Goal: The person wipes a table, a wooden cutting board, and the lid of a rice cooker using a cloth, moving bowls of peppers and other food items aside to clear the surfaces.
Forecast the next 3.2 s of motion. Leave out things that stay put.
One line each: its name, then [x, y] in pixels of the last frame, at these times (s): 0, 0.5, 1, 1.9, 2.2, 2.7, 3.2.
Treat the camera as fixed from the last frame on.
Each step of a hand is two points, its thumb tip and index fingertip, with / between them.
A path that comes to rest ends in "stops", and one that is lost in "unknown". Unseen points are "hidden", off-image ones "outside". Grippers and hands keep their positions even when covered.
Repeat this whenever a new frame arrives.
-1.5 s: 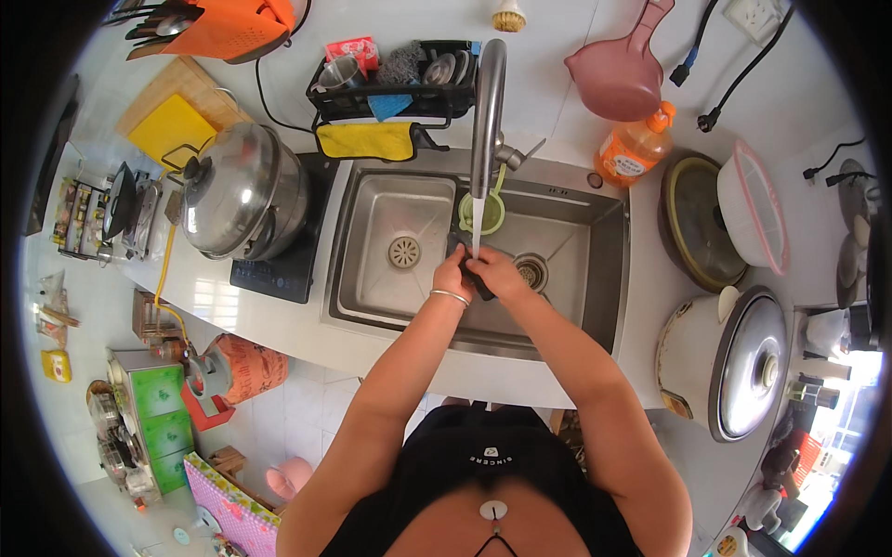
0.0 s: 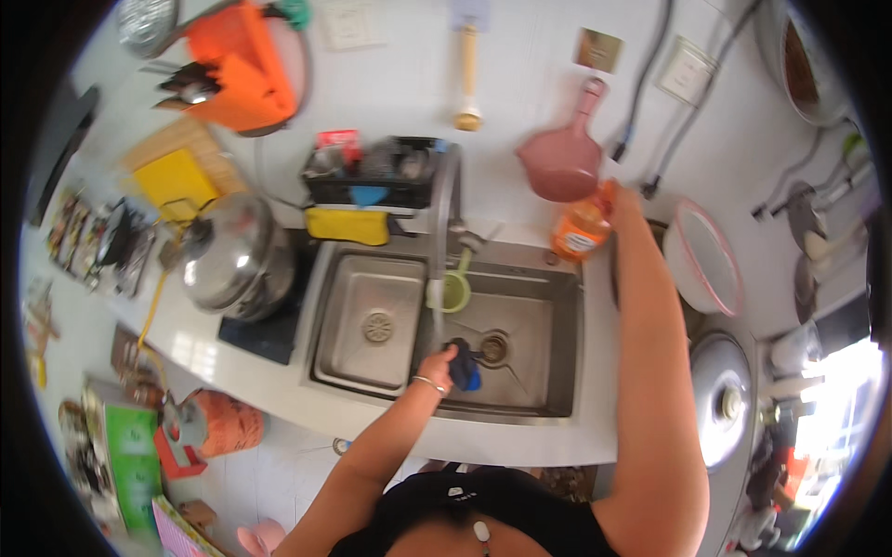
blue and dark gray cloth: [463, 365] [470, 345] [489, 335] [443, 342] [455, 341] [475, 346] [441, 339]
left hand: [455, 345]/[462, 344] [453, 320]/[460, 325] [467, 319]/[475, 327] [452, 326]/[460, 327] [455, 334]/[465, 329] [462, 344]/[474, 341] [438, 324]/[454, 323]
right hand: [609, 177]/[602, 184] [549, 276]/[539, 278] [467, 310]/[461, 311] [458, 345]/[463, 329] [451, 341]/[460, 332] [464, 333]/[468, 333] [446, 324]/[444, 328]

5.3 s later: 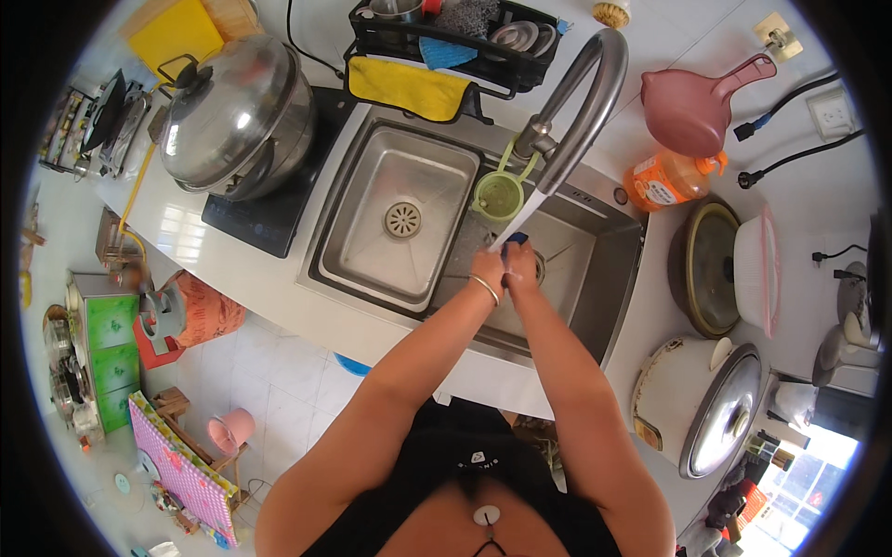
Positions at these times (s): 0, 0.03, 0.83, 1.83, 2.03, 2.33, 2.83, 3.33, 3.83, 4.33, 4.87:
blue and dark gray cloth: [513, 244] [503, 241] [476, 245] [491, 248] [485, 267] [504, 251] [491, 256] [481, 252] [468, 249] [557, 196] [502, 272]
steel faucet lever: hidden hidden hidden hidden hidden hidden hidden hidden hidden [571, 159] [562, 142]
left hand: [490, 233]/[499, 241] [483, 230]/[493, 238] [455, 242]/[467, 244] [484, 267]/[482, 253] [476, 255]/[487, 253] [492, 253]/[501, 253] [478, 249]/[494, 258] [465, 231]/[473, 251] [469, 250]/[459, 257] [479, 236]/[494, 248] [503, 231]/[516, 250]
right hand: [499, 249]/[499, 248] [495, 248]/[492, 245] [481, 232]/[479, 232] [503, 219]/[495, 218] [500, 256]/[503, 256] [503, 237]/[505, 239] [487, 247]/[488, 245] [486, 236]/[477, 236] [470, 230]/[462, 245] [560, 166]/[566, 163] [515, 245]/[503, 245]

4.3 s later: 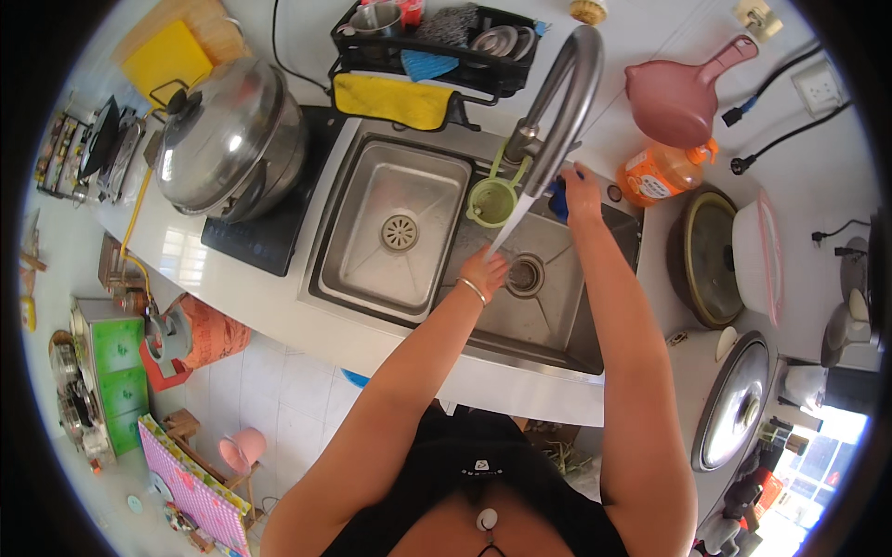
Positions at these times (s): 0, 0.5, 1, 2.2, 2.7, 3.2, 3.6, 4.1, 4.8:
blue and dark gray cloth: [559, 199] [507, 278] [515, 294] [525, 297] [429, 177] [414, 191] [369, 263] [443, 254] [432, 293]
steel faucet lever: [570, 162] [560, 143] stops
left hand: [484, 243]/[499, 254] [507, 237]/[521, 256] [526, 275]/[514, 287] [452, 264]/[438, 256] [374, 315]/[359, 289] [377, 318]/[361, 293] [370, 315]/[352, 295] [360, 305]/[350, 299] [357, 303]/[349, 301]
right hand: [560, 169]/[567, 165] [519, 251]/[507, 251] [522, 273]/[509, 271] [548, 274]/[531, 272] [416, 193]/[450, 169] [382, 197]/[392, 171] [370, 284]/[355, 270] [456, 252]/[454, 252] [452, 282]/[455, 279]

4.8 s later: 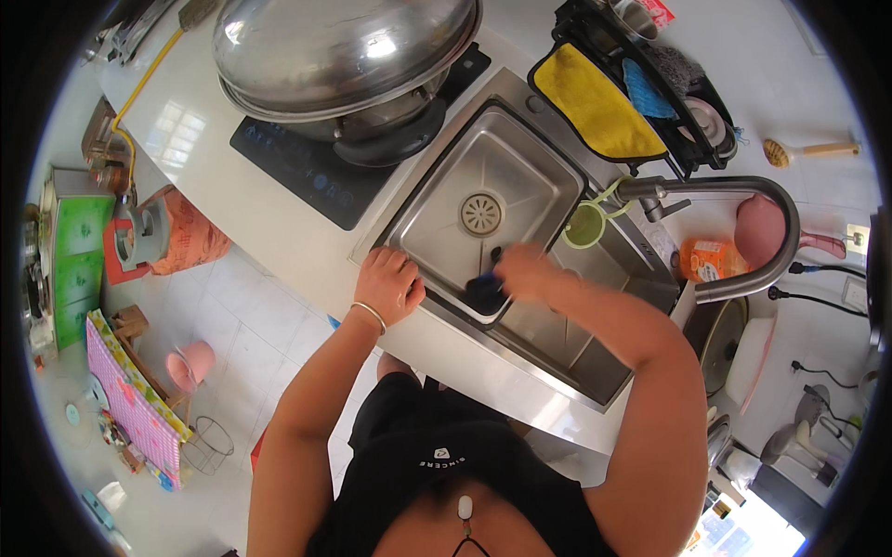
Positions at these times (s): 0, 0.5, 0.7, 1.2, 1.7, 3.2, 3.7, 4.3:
blue and dark gray cloth: [486, 285] [533, 163] [499, 124] [473, 153] [402, 256] [606, 364] [569, 310] [568, 298]
steel faucet lever: [672, 209] [672, 209] [672, 209] [672, 209] [672, 209] [672, 209] [672, 209] [653, 210]
left hand: [416, 281]/[409, 276] [419, 281]/[414, 274] [421, 280]/[415, 277] [415, 280]/[412, 271] [389, 272]/[391, 254] [550, 297]/[541, 276] [567, 281]/[569, 286] [574, 292]/[567, 280]
right hand: [513, 284]/[513, 280] [550, 163]/[565, 160] [494, 127]/[508, 120] [461, 138]/[472, 135] [416, 281]/[411, 276] [632, 352]/[616, 351] [604, 305]/[618, 297] [648, 216]/[650, 203]

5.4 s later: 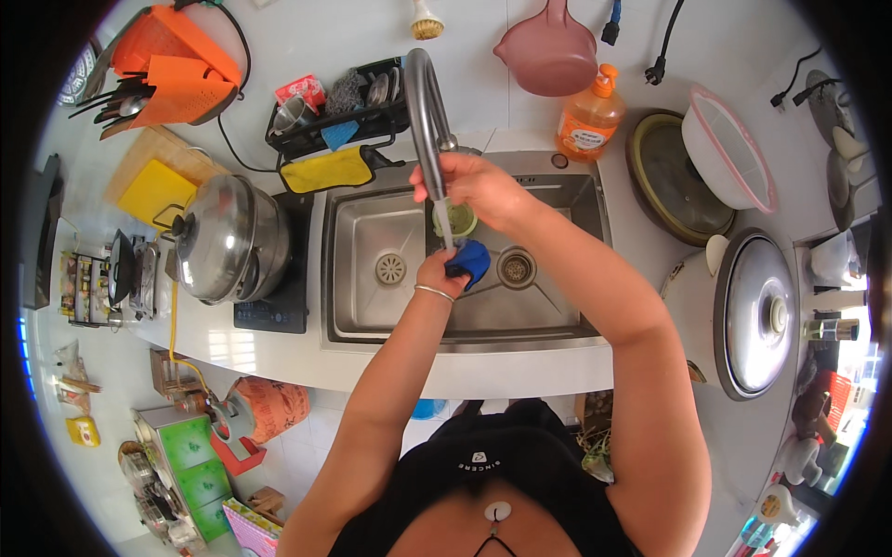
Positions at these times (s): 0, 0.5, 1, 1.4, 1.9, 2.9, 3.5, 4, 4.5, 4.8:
blue and dark gray cloth: [470, 262] [508, 263] [465, 263] [463, 242] [498, 244] [503, 259] [485, 277] [486, 279] [507, 270] [507, 273]
curved steel faucet spout: [421, 111] [455, 102] stops
left hand: [453, 248]/[456, 240] [497, 248]/[503, 241] [467, 244]/[478, 245] [476, 242]/[482, 243] [492, 262]/[500, 269] [485, 253]/[478, 254] [473, 248]/[497, 255] [499, 288]/[497, 284] [511, 295]/[508, 290] [503, 291]/[507, 267]
right hand: [459, 202]/[417, 181] [508, 199]/[494, 187] [461, 273]/[464, 253] [466, 245]/[471, 231] [510, 225]/[501, 225] [511, 265]/[510, 246] [496, 280]/[488, 265] [485, 166]/[481, 140] [513, 274]/[506, 261] [502, 305]/[505, 302]

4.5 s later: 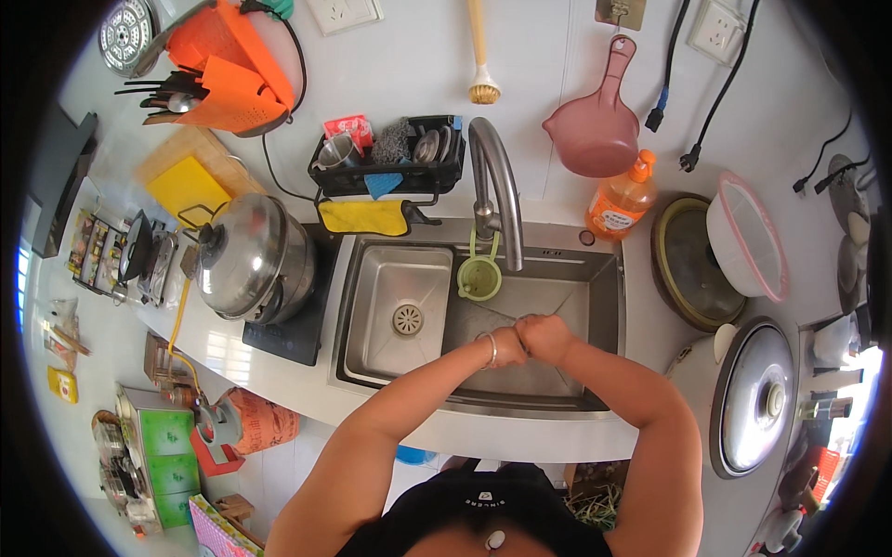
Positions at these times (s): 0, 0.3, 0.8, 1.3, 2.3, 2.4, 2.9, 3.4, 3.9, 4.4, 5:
blue and dark gray cloth: [521, 338] [520, 341] [518, 345] [517, 349] [543, 338] [556, 339] [617, 420] [757, 457] [774, 410] [754, 324] [740, 426]
left hand: [521, 363]/[519, 358] [513, 358]/[520, 334] [533, 363]/[527, 354] [511, 357]/[514, 333] [517, 313]/[518, 310] [530, 306]/[525, 306] [630, 487]/[626, 467] [749, 431]/[777, 390] [724, 447]/[753, 379] [722, 442]/[752, 376] [763, 416]/[760, 346]
right hand: [526, 343]/[522, 329] [510, 370]/[513, 367] [532, 346]/[532, 332] [504, 373]/[504, 370] [578, 354]/[575, 355] [583, 363]/[585, 354] [625, 422]/[616, 415] [739, 456]/[757, 448] [771, 396]/[774, 389] [751, 350]/[747, 329] [701, 439]/[721, 415]

